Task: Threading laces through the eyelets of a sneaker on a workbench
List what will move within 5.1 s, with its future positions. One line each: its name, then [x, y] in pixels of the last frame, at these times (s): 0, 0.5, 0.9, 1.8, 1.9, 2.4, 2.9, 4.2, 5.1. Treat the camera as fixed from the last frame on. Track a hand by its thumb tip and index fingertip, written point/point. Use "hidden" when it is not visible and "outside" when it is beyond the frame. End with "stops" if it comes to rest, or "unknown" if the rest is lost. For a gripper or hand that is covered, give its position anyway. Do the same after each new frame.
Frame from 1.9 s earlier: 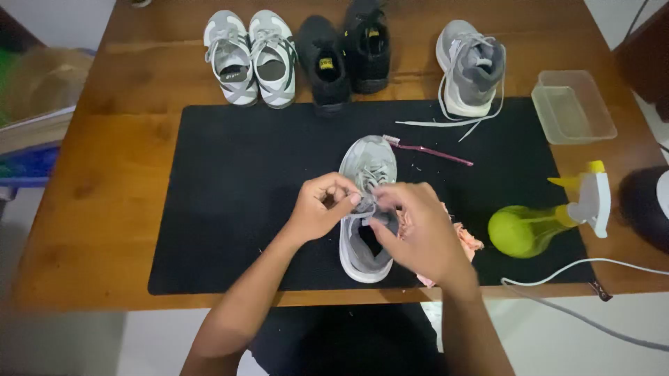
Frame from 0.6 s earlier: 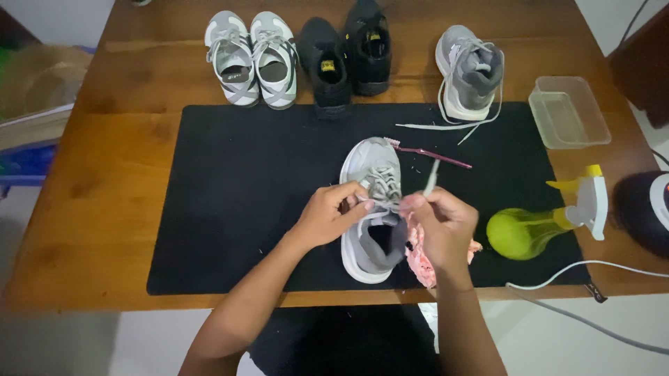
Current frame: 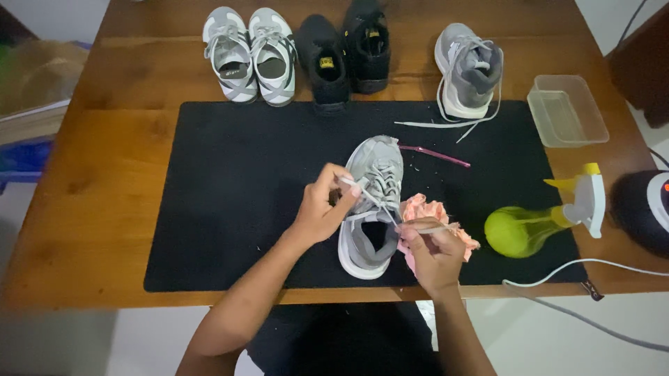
left hand: [357, 190]/[351, 182] [376, 216]/[384, 187] [374, 212]/[387, 202] [375, 210]/[374, 197] [373, 210]/[370, 201] [365, 205]/[369, 197] [370, 201]/[368, 192] [377, 209]/[381, 197] [367, 202]/[358, 187]
right hand: [405, 226]/[401, 229] [389, 252]/[392, 246] [390, 254]/[393, 252] [395, 262]/[406, 268] [395, 262]/[408, 267] [401, 251]/[403, 253] [384, 221]/[389, 204] [378, 211]/[372, 212] [378, 209]/[377, 195]

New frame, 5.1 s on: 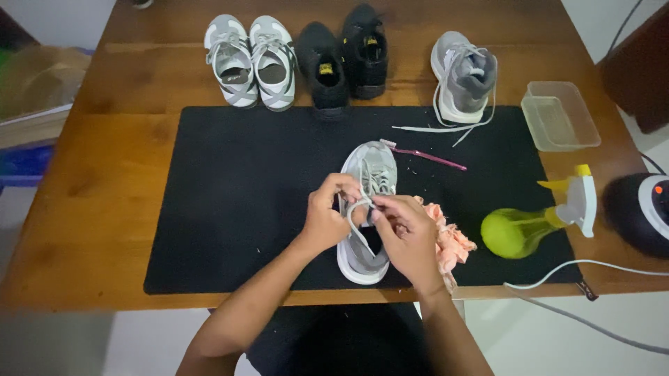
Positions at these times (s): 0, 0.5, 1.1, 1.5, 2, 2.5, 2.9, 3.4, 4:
light grey shoelace: [367, 201] [366, 199] [367, 198] [359, 199] [365, 201] [368, 208] [382, 205] stops
left hand: [365, 205]/[357, 190] [362, 198]/[349, 179] [363, 202]/[366, 194] [319, 164]/[329, 184] [249, 161]/[259, 138] [313, 167]/[303, 152] [375, 221]/[380, 204] [276, 148]/[289, 141] [372, 209]/[380, 197]
right hand: [375, 212]/[375, 198] [374, 203]/[373, 206] [376, 202]/[373, 202] [371, 216]/[384, 207] [398, 202]/[394, 203] [381, 217]/[400, 197] [424, 205]/[421, 204] [471, 205]/[495, 191] [398, 216]/[396, 211]

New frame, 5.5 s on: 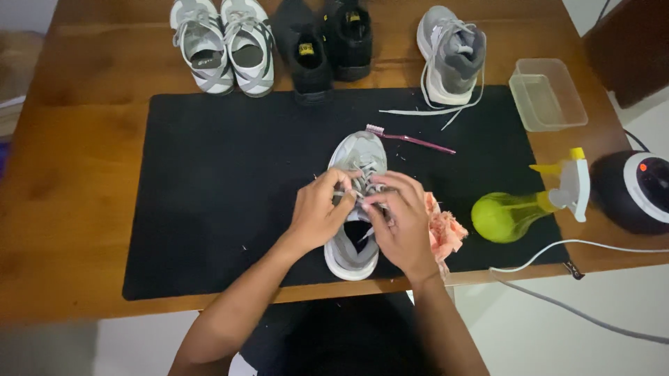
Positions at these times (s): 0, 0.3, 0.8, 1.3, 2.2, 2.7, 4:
light grey shoelace: [362, 188] [363, 191] [365, 191] [363, 189] [366, 197] [359, 197] [360, 203]
left hand: [353, 192]/[348, 190] [353, 190]/[349, 186] [347, 188]/[363, 178] [354, 191]/[347, 191] [347, 183]/[342, 182] [348, 187]/[344, 197] [364, 212]/[346, 205]
right hand: [364, 202]/[365, 201] [378, 204]/[381, 206] [360, 221]/[369, 199] [363, 205]/[367, 203] [457, 185]/[454, 189] [359, 212]/[366, 212] [359, 226]/[364, 202]

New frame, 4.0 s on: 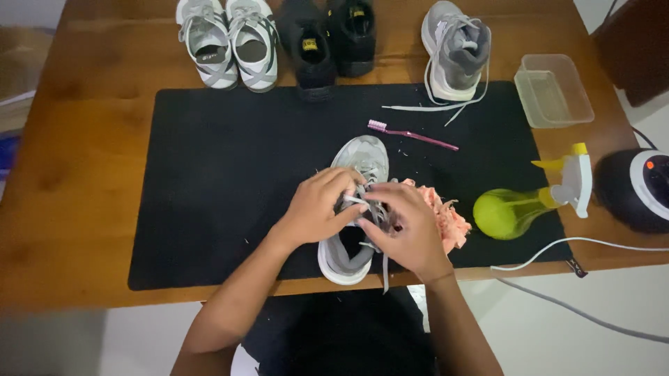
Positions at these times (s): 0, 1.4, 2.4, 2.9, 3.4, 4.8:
left hand: [365, 207]/[347, 200] [302, 170]/[302, 177] [258, 151]/[255, 149] [292, 205]/[267, 134] [354, 197]/[365, 198] [362, 206]/[357, 196]
right hand: [360, 220]/[366, 197] [376, 213]/[382, 205] [375, 212]/[382, 204] [376, 210]/[383, 201] [375, 214]/[382, 205] [380, 198]/[375, 194]

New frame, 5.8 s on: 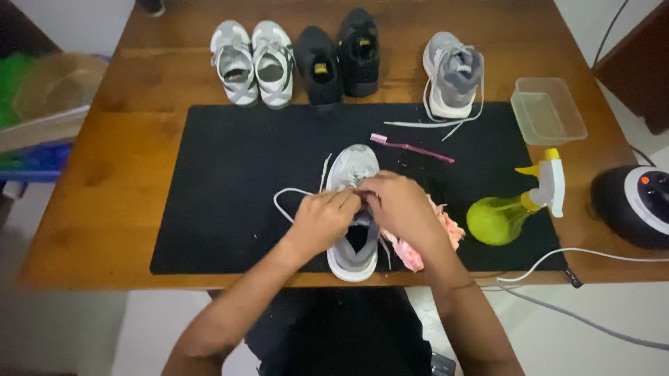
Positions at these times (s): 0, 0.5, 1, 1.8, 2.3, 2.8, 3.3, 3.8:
left hand: [353, 205]/[352, 208] [322, 193]/[322, 200] [296, 202]/[296, 202] [341, 197]/[341, 199] [358, 228]/[354, 202] [362, 228]/[350, 202] [360, 225]/[351, 200] [351, 207]/[350, 205]
right hand: [370, 197]/[361, 196] [368, 199]/[365, 195] [377, 197]/[376, 204] [358, 190]/[361, 190] [395, 177]/[390, 187] [366, 190]/[370, 172] [372, 185]/[373, 188] [368, 204]/[363, 186]

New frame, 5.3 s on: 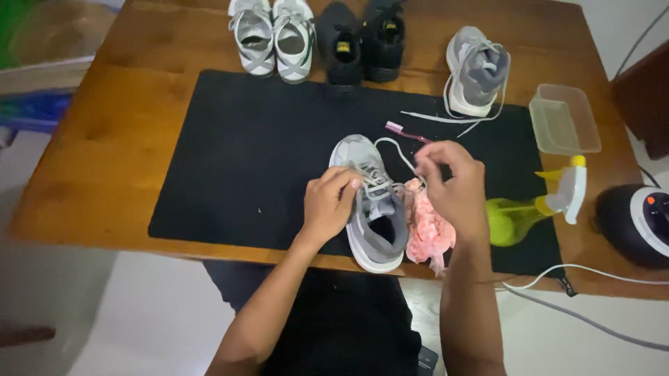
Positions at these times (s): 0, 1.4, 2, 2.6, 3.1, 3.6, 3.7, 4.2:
left hand: [357, 179]/[362, 184] [263, 187]/[278, 195] [313, 199]/[312, 201] [365, 177]/[364, 177] [366, 187]/[361, 186] [371, 188]/[367, 187] [368, 186]/[362, 189] [381, 190]/[379, 181]
right hand: [416, 156]/[414, 157] [394, 179]/[385, 181] [423, 168]/[436, 153] [381, 177]/[379, 177] [385, 190]/[389, 193] [372, 196]/[379, 189] [380, 192]/[382, 190] [379, 194]/[383, 187]

